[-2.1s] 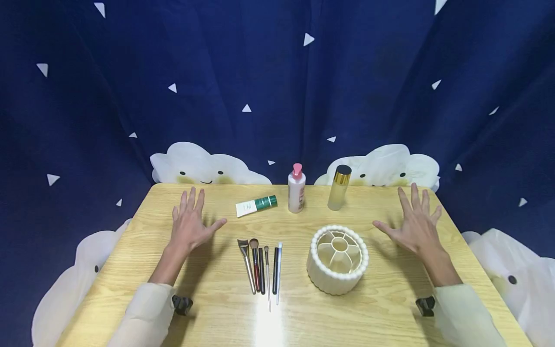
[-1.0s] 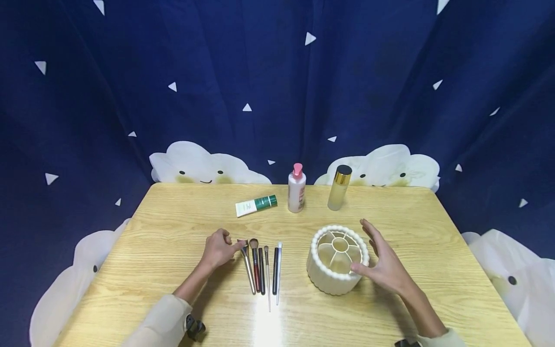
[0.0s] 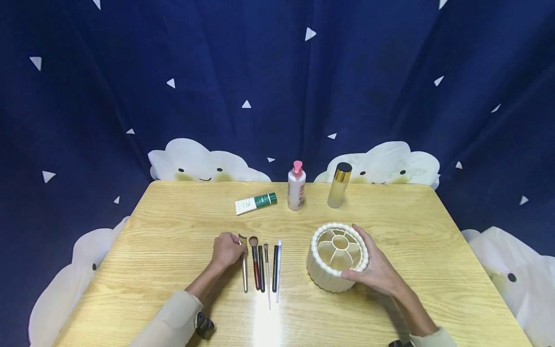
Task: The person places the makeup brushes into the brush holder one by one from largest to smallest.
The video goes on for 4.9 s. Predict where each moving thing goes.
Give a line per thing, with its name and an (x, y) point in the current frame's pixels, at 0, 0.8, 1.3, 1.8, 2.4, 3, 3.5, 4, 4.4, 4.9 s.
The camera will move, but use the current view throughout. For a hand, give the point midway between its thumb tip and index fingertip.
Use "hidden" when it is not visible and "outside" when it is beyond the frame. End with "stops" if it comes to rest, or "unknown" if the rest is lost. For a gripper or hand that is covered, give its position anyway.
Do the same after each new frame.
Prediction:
wide flat makeup brush with metallic handle: (245, 263) (255, 236) (292, 205) (318, 200) (332, 219) (335, 227) stops
left hand: (244, 249) (258, 217) (287, 190) (309, 187) (329, 208) (334, 221) (313, 215) (265, 228) (255, 246) (256, 250)

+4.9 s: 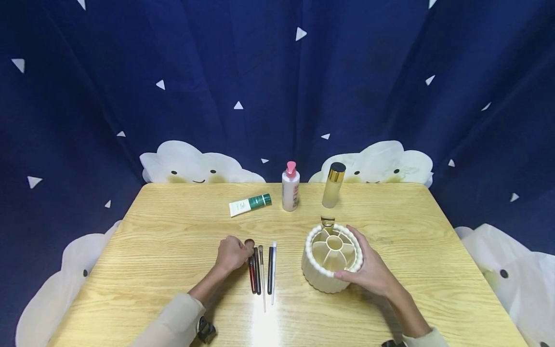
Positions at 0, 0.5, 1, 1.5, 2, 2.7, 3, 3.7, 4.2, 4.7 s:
round powder brush with dark red handle: (251, 266) (245, 265) (244, 249) (269, 221) (294, 213) (311, 224) (313, 228) (316, 233) stops
left hand: (251, 252) (249, 251) (251, 235) (269, 207) (289, 201) (310, 215) (316, 223) (317, 234) (308, 229) (271, 229)

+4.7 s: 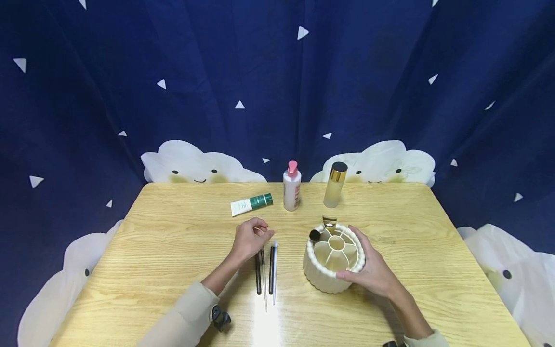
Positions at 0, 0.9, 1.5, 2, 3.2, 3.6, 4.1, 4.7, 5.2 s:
slim black makeup brush: (258, 272) (257, 270) (251, 269) (258, 251) (307, 229) (314, 241) (316, 248) stops
left hand: (273, 229) (258, 257) (256, 255) (262, 234) (300, 216) (309, 227) (316, 238) (320, 242) (295, 235)

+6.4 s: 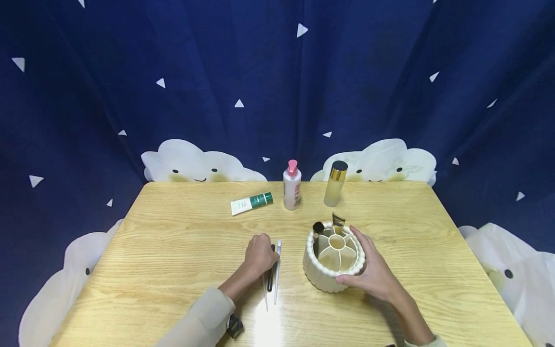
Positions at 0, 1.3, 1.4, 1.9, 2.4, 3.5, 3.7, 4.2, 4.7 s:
slim black makeup brush: (271, 268) (298, 228) (301, 229) (311, 239) (316, 248) (316, 247) (316, 247) hidden hidden
thin eyeshadow brush with pale pink handle: (265, 288) (265, 288) (265, 288) (265, 288) (265, 288) (265, 288) (265, 288) (265, 288) (259, 276)
left hand: (272, 255) (290, 216) (293, 217) (308, 230) (317, 240) (314, 242) (297, 238) (265, 249) (262, 260)

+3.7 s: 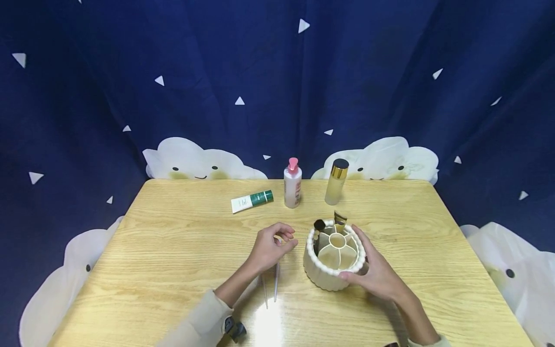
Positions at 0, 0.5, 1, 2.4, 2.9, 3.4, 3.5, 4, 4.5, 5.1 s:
thin eyeshadow brush with pale pink handle: (264, 283) (264, 283) (259, 274) (286, 247) (304, 229) (310, 237) (312, 240) (316, 245) (313, 242) (313, 238)
left hand: (297, 237) (265, 247) (262, 258) (287, 223) (297, 209) (307, 224) (309, 228) (316, 238) (314, 240) (283, 239)

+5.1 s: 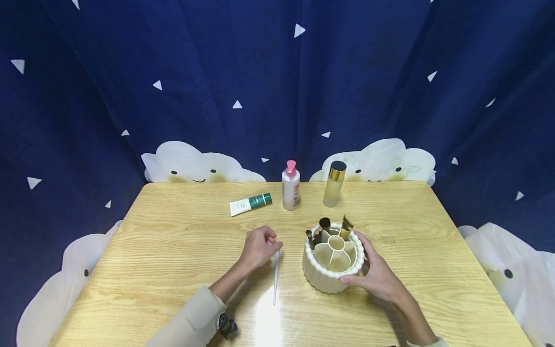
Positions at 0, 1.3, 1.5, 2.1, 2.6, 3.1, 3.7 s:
thin white makeup brush: (276, 273) (271, 277) (274, 271) (297, 247) (301, 237) (307, 245) (309, 249)
left hand: (282, 241) (277, 256) (280, 250) (290, 222) (293, 219) (302, 229) (314, 244)

